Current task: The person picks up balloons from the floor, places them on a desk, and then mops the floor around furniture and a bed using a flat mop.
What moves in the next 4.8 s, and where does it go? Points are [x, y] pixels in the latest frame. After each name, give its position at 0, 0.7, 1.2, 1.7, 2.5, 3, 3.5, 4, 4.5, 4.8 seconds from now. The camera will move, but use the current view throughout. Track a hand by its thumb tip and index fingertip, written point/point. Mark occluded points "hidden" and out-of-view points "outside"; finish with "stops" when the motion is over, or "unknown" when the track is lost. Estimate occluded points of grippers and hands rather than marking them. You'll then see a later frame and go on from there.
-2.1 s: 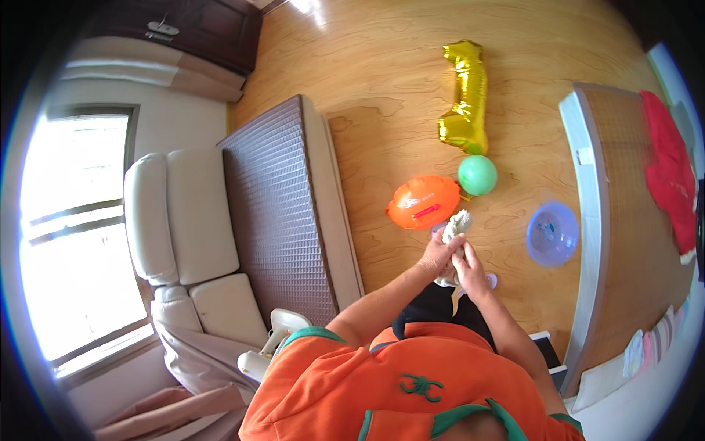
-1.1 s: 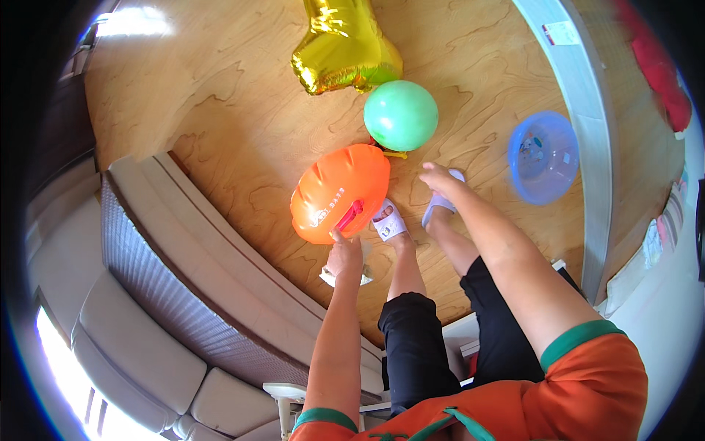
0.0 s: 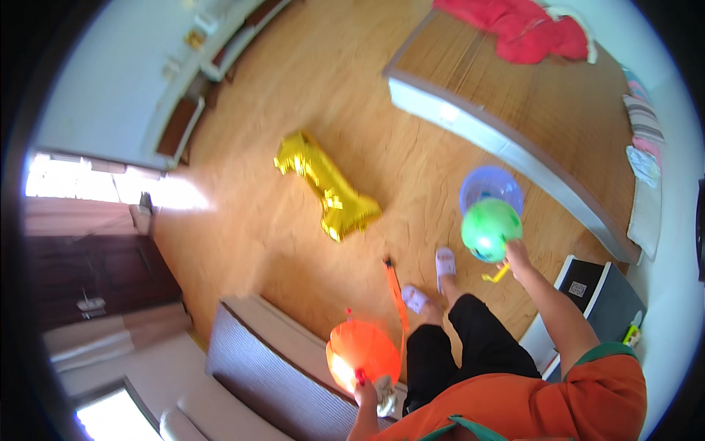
off-white cleaning rag: [384, 396] [530, 416] hidden hidden hidden hidden hidden [633, 409] [620, 402] [620, 396]
orange inflatable swim buoy: [363, 355] [414, 311] hidden hidden hidden hidden hidden [623, 428] [607, 417] [612, 409]
green balloon: [491, 229] [590, 381] [573, 420] [562, 424] [546, 437] [526, 438] [524, 433] [525, 423] [520, 416] [522, 421]
left hand: [366, 377]/[364, 382] [410, 351]/[394, 350] unknown
right hand: [505, 242]/[505, 247] [575, 373]/[573, 372] [550, 417]/[547, 418] [532, 427]/[528, 428] [515, 436]/[512, 437] [500, 436]/[496, 437] [497, 432]/[494, 431] [499, 424]/[495, 423] stops

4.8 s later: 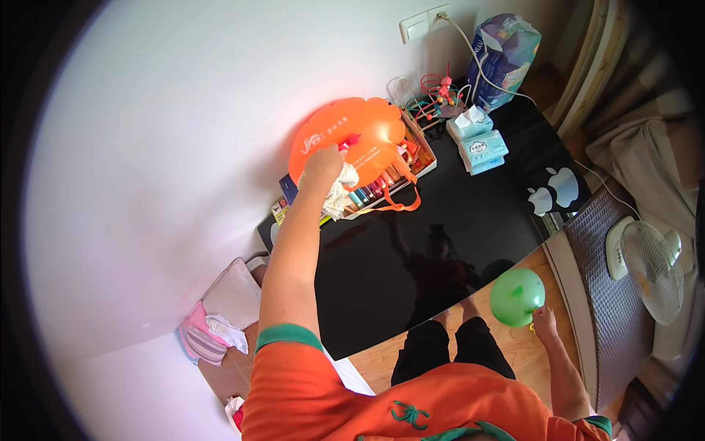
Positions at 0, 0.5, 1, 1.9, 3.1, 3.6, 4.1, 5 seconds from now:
off-white cleaning rag: [339, 192] [347, 191] [349, 194] [385, 376] [415, 399] [415, 411] [403, 399] [425, 408]
orange inflatable swim buoy: [348, 141] [351, 141] [359, 144] [349, 157] stops
green balloon: [518, 297] [510, 298] [508, 287] [423, 274] [344, 278] [325, 241] [329, 244] [333, 266]
left hand: [345, 152]/[334, 155] [351, 150]/[340, 153] [351, 155]/[335, 145] [371, 363]/[364, 359] [394, 396]/[394, 394] [397, 407]/[398, 406] [387, 400]/[388, 398] [407, 408]/[408, 406]
right hand: [535, 315]/[537, 315] [531, 311]/[533, 311] [528, 305]/[530, 305] [467, 258]/[471, 258] [376, 250]/[378, 251] [369, 233]/[370, 233] [371, 236]/[376, 234] [355, 277]/[355, 273]

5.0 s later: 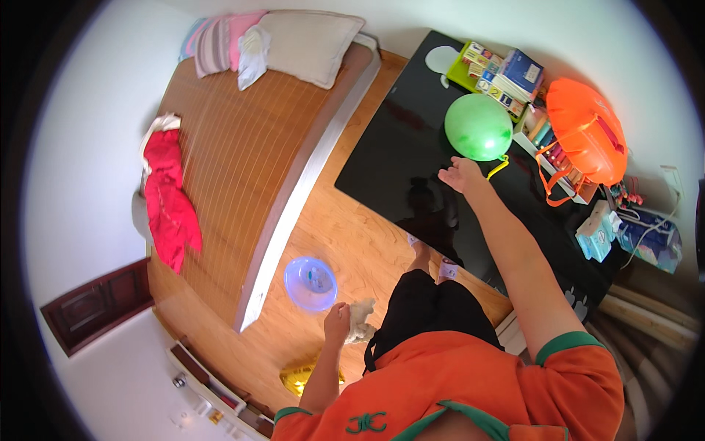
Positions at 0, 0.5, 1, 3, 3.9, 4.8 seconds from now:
off-white cleaning rag: [359, 322] [388, 360] [394, 400] [327, 368] [361, 396] [462, 397]
gold foil number 1 balloon: [303, 378] [303, 378] [303, 378] [295, 372] [240, 394] outside
left hand: [346, 306]/[343, 303] [369, 351]/[369, 348] [376, 401]/[378, 397] [329, 370]/[333, 370] [261, 428]/[263, 425] [414, 394]/[416, 397]
right hand: [453, 163]/[451, 159] [479, 257]/[481, 258] [460, 246]/[458, 245] [320, 364]/[323, 357] [350, 393]/[360, 384] [475, 396]/[473, 387]

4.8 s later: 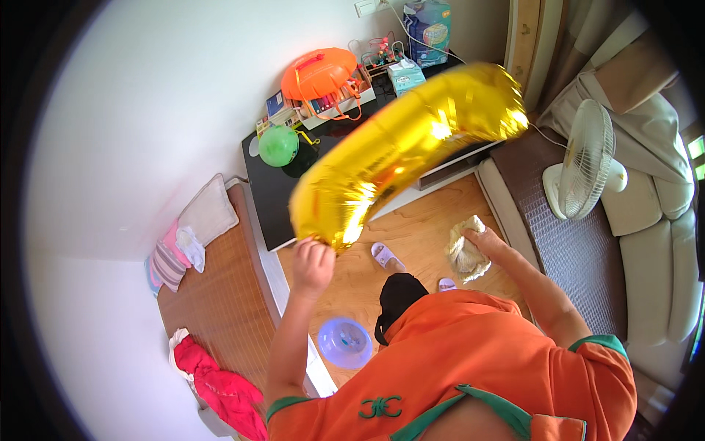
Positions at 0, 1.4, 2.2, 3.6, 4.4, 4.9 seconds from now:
off-white cleaning rag: [466, 249] [422, 192] [405, 153] [395, 231] [324, 315] [369, 394]
gold foil number 1 balloon: [402, 143] [345, 98] [350, 99] [348, 136] hidden hidden
left hand: [331, 253]/[330, 251] [301, 114]/[298, 116] [295, 144]/[282, 140] [419, 397]/[420, 400] [473, 359]/[476, 355] [495, 315]/[495, 307]
right hand: [463, 232]/[463, 233] [419, 174]/[423, 186] [403, 137]/[406, 145] [372, 222]/[380, 223] [315, 328]/[317, 323] [362, 409]/[371, 401]

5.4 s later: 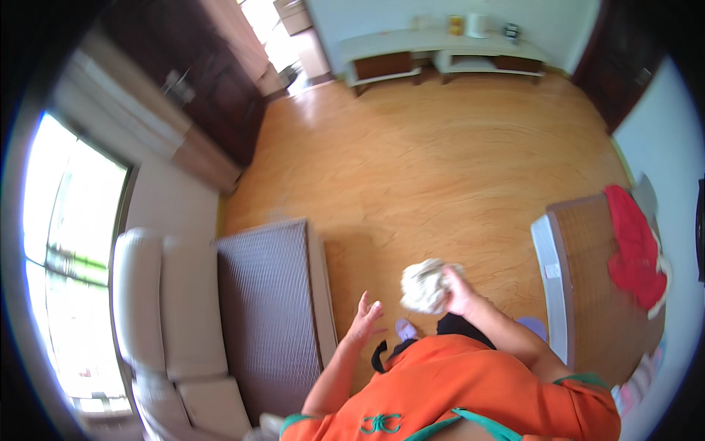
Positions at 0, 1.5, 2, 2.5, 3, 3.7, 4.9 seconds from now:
off-white cleaning rag: [425, 287] [335, 94] [338, 60] [347, 23] hidden hidden [329, 37]
left hand: [378, 303]/[370, 297] [323, 82]/[328, 85] [330, 60]/[327, 61] [292, 139]/[292, 146] [259, 93]/[259, 98] [293, 73]/[296, 78] [297, 75]/[300, 79]
right hand: [445, 265]/[426, 271] [346, 78]/[348, 90] [336, 54]/[336, 56] [362, 27]/[367, 28] [298, 47]/[297, 46] [248, 65]/[244, 65] [259, 33]/[258, 32]

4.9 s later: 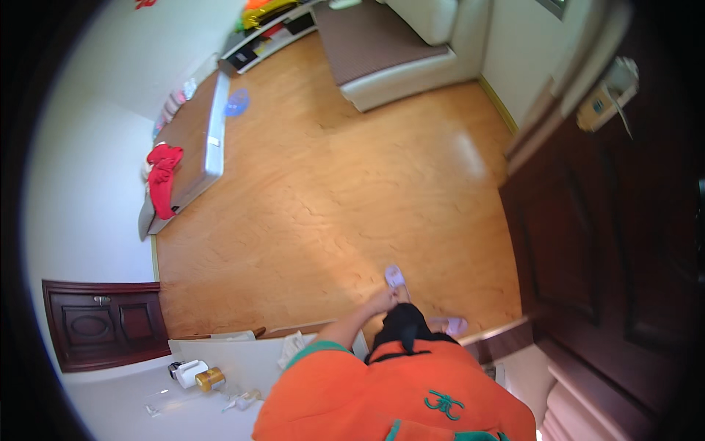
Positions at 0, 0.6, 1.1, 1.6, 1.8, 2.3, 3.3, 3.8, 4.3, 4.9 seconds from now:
flat mop with gray strands: hidden [402, 199] [307, 135] [282, 136] [282, 128] [287, 101] [281, 94] [279, 87] [283, 85] [288, 94]
left hand: [398, 300]/[397, 295] [310, 275]/[310, 274] [281, 281]/[283, 285] [273, 242]/[277, 246] [251, 221]/[253, 226] [214, 151]/[216, 153] [208, 86]/[209, 88] [229, 78]/[231, 79] [259, 74]/[259, 74] [260, 78]/[260, 78]
right hand: outside [488, 330]/[493, 331] [387, 170]/[393, 169] [324, 119]/[327, 120] [305, 105]/[307, 105] [282, 85]/[283, 84] [260, 71]/[260, 68] [257, 61]/[256, 60] [260, 73]/[259, 73] [272, 83]/[272, 84]

